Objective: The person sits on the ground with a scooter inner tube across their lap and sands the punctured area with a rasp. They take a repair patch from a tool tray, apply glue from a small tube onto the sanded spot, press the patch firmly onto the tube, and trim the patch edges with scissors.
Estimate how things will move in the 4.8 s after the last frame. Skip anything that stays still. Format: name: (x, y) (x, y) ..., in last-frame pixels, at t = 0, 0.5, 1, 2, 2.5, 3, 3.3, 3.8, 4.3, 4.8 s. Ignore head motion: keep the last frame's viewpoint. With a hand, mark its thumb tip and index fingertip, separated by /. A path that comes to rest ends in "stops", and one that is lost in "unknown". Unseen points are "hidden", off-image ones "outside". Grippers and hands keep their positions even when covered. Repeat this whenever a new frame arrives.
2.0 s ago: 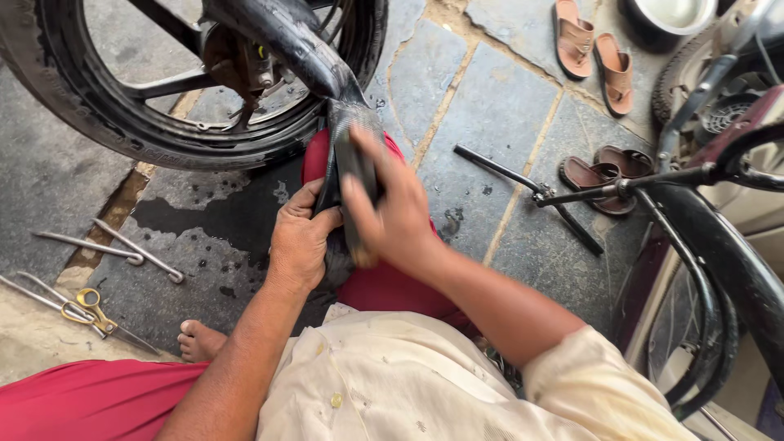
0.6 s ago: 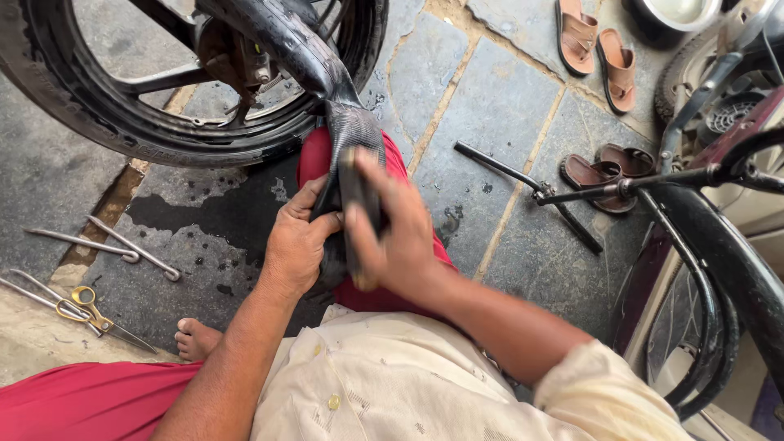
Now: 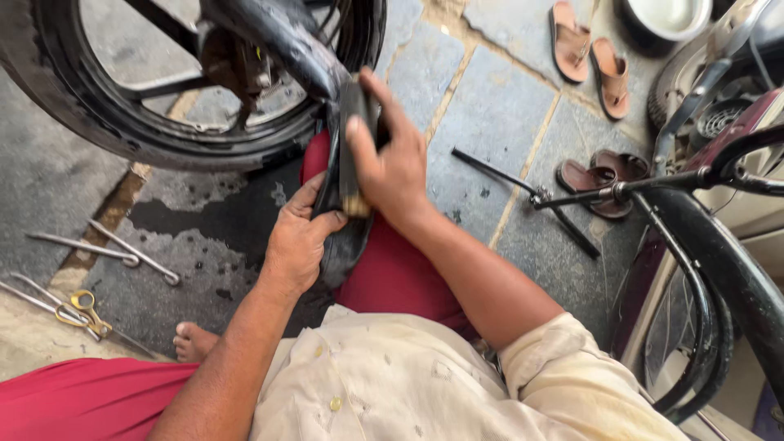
black rubber inner tube: (333, 145) (335, 142) (336, 142) (342, 135) (337, 133) (348, 132) stops
dark sanding block with wooden core: (355, 147) (356, 132) (357, 131) (369, 88) (367, 82) (383, 220) (373, 119) (382, 109) (384, 107) (394, 94)
left hand: (343, 218)/(344, 173) (345, 212)/(344, 164) (345, 213)/(350, 176) (347, 208)/(348, 163) (344, 205)/(344, 159) (346, 212)/(346, 189) (344, 209)/(345, 184) (346, 210)/(348, 186) (345, 211)/(347, 183) (344, 212)/(347, 180)
right hand: (359, 123)/(371, 76) (361, 102)/(374, 53) (362, 106)/(375, 55) (376, 57)/(399, 7) (374, 52)/(396, 8) (378, 220)/(393, 157) (374, 98)/(406, 51) (379, 82)/(411, 35) (381, 75)/(413, 29) (392, 69)/(431, 29)

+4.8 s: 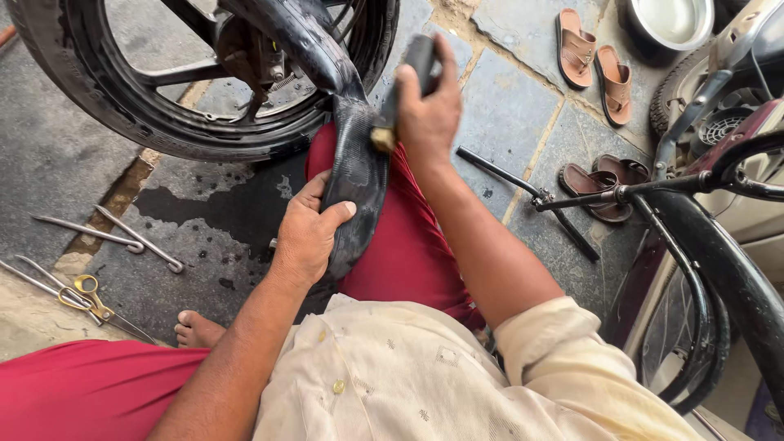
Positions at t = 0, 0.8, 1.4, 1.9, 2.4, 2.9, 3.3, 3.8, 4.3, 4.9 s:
dark sanding block with wooden core: (403, 93) (365, 177) (382, 130) (376, 130) (387, 120) (393, 106) (378, 141) (377, 133) (374, 126) (401, 93)
left hand: (351, 208)/(355, 176) (352, 206)/(356, 172) (362, 206)/(357, 191) (361, 207)/(360, 195) (360, 206)/(360, 195) (360, 205)/(361, 193) (361, 208)/(363, 188) (359, 210)/(362, 188) (359, 207)/(362, 185) (357, 206)/(356, 172)
right hand: (402, 69)/(440, 31) (365, 163)/(381, 111) (388, 98)/(411, 53) (382, 102)/(404, 56) (388, 92)/(412, 52) (397, 79)/(424, 39) (378, 125)/(395, 79) (382, 111)/(401, 69) (380, 105)/(396, 63) (405, 63)/(435, 26)

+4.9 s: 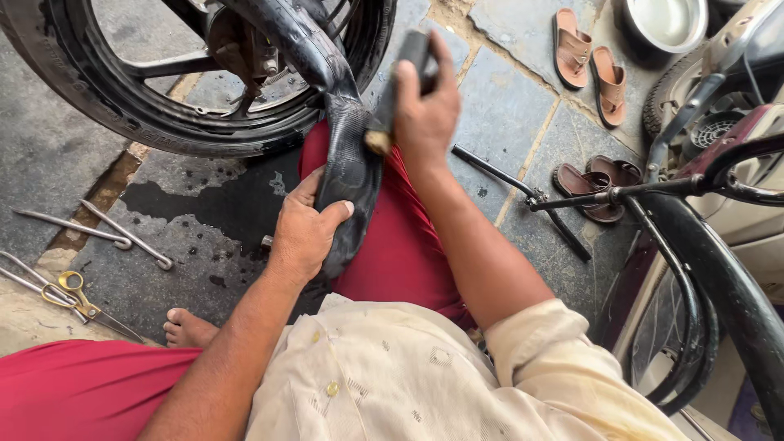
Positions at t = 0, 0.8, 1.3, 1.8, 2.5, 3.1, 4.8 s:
black rubber inner tube: (348, 132) (339, 134) (341, 130) (339, 123) (351, 129) (344, 127) (382, 158)
dark sanding block with wooden core: (397, 92) (359, 149) (361, 127) (362, 131) (407, 104) (374, 196) hidden
left hand: (350, 206)/(350, 172) (351, 208)/(348, 165) (352, 207)/(350, 161) (351, 203)/(355, 172) (343, 188)/(345, 167) (342, 192)/(344, 167) (386, 172)/(378, 141)
right hand: (402, 61)/(432, 24) (362, 132)/(375, 91) (367, 101)/(383, 59) (366, 111)/(380, 63) (403, 80)/(425, 38) (377, 166)/(390, 118) unknown

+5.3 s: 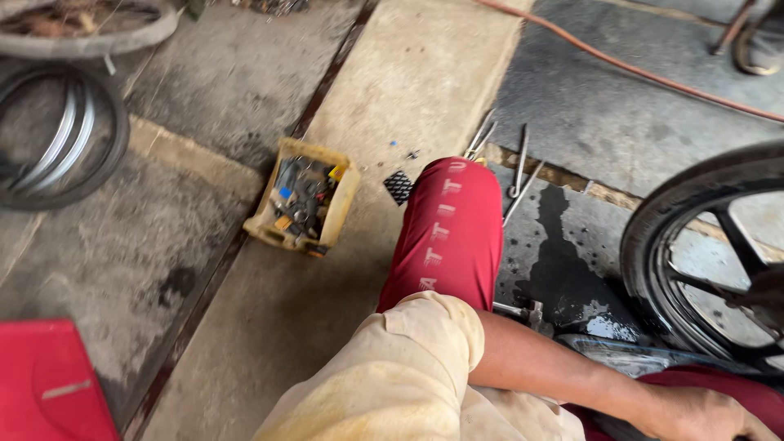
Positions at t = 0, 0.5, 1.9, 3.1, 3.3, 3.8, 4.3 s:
black rubber inner tube: (766, 434) outside (757, 423) (750, 407) (753, 417) stops
left hand: outside outside (660, 422)/(682, 424) (651, 414)/(666, 414) (654, 415)/(674, 417) (647, 410)/(678, 414) (655, 415)/(684, 419)

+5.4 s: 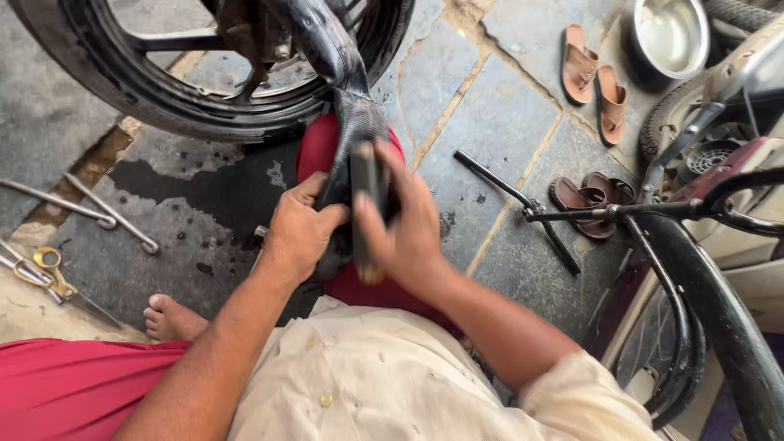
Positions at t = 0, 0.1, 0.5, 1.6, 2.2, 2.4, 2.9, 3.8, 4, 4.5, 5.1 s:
dark sanding block with wooden core: (366, 211) (369, 136) (364, 205) (366, 148) (393, 96) (368, 215) (366, 224) (420, 120) (429, 154) (375, 155) (389, 104)
left hand: (349, 212)/(356, 189) (352, 206)/(357, 186) (349, 207)/(355, 183) (351, 208)/(353, 177) (350, 209)/(348, 169) (346, 209)/(344, 170) (344, 210)/(342, 168) (331, 211)/(325, 174) (335, 212)/(334, 191) (347, 202)/(352, 179) (345, 201)/(350, 175)
right hand: (367, 207)/(386, 158) (373, 117)/(398, 71) (364, 198)/(382, 150) (369, 128)/(390, 84) (401, 68)/(433, 32) (376, 187)/(398, 142) (375, 196)/(396, 151) (431, 88)/(447, 52) (443, 151)/(440, 109) (367, 151)/(398, 97) (391, 98)/(424, 52)

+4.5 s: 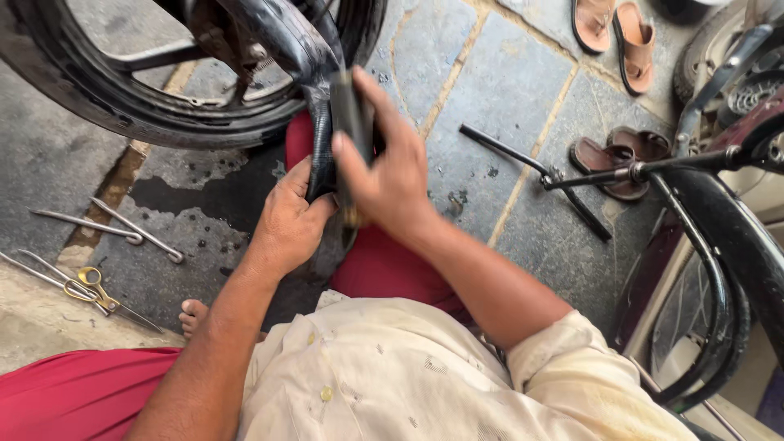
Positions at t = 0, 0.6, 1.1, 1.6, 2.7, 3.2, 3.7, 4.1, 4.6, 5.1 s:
black rubber inner tube: (321, 123) (328, 122) (333, 123) (332, 120) (325, 128) (306, 156) (304, 164) (317, 144) (318, 135) (335, 133)
dark sanding block with wooden core: (350, 147) (365, 89) (374, 75) (376, 75) (407, 110) (290, 69) (277, 82) (389, 125) (344, 192) (365, 149)
left hand: (335, 196)/(338, 172) (335, 195)/(338, 167) (336, 195)/(342, 168) (337, 193)/(338, 169) (326, 202)/(322, 174) (319, 215)/(318, 194) (315, 218)/(317, 197) (323, 230)/(318, 205) (335, 210)/(338, 193) (348, 217)/(347, 194)
right hand: (342, 143)/(365, 82) (365, 82)/(395, 25) (371, 66)/(407, 8) (370, 62)/(407, 2) (410, 89)/(426, 38) (302, 103)/(309, 27) (294, 108)/(287, 40) (386, 122)/(392, 66) (344, 193)/(362, 126) (367, 137)/(388, 86)

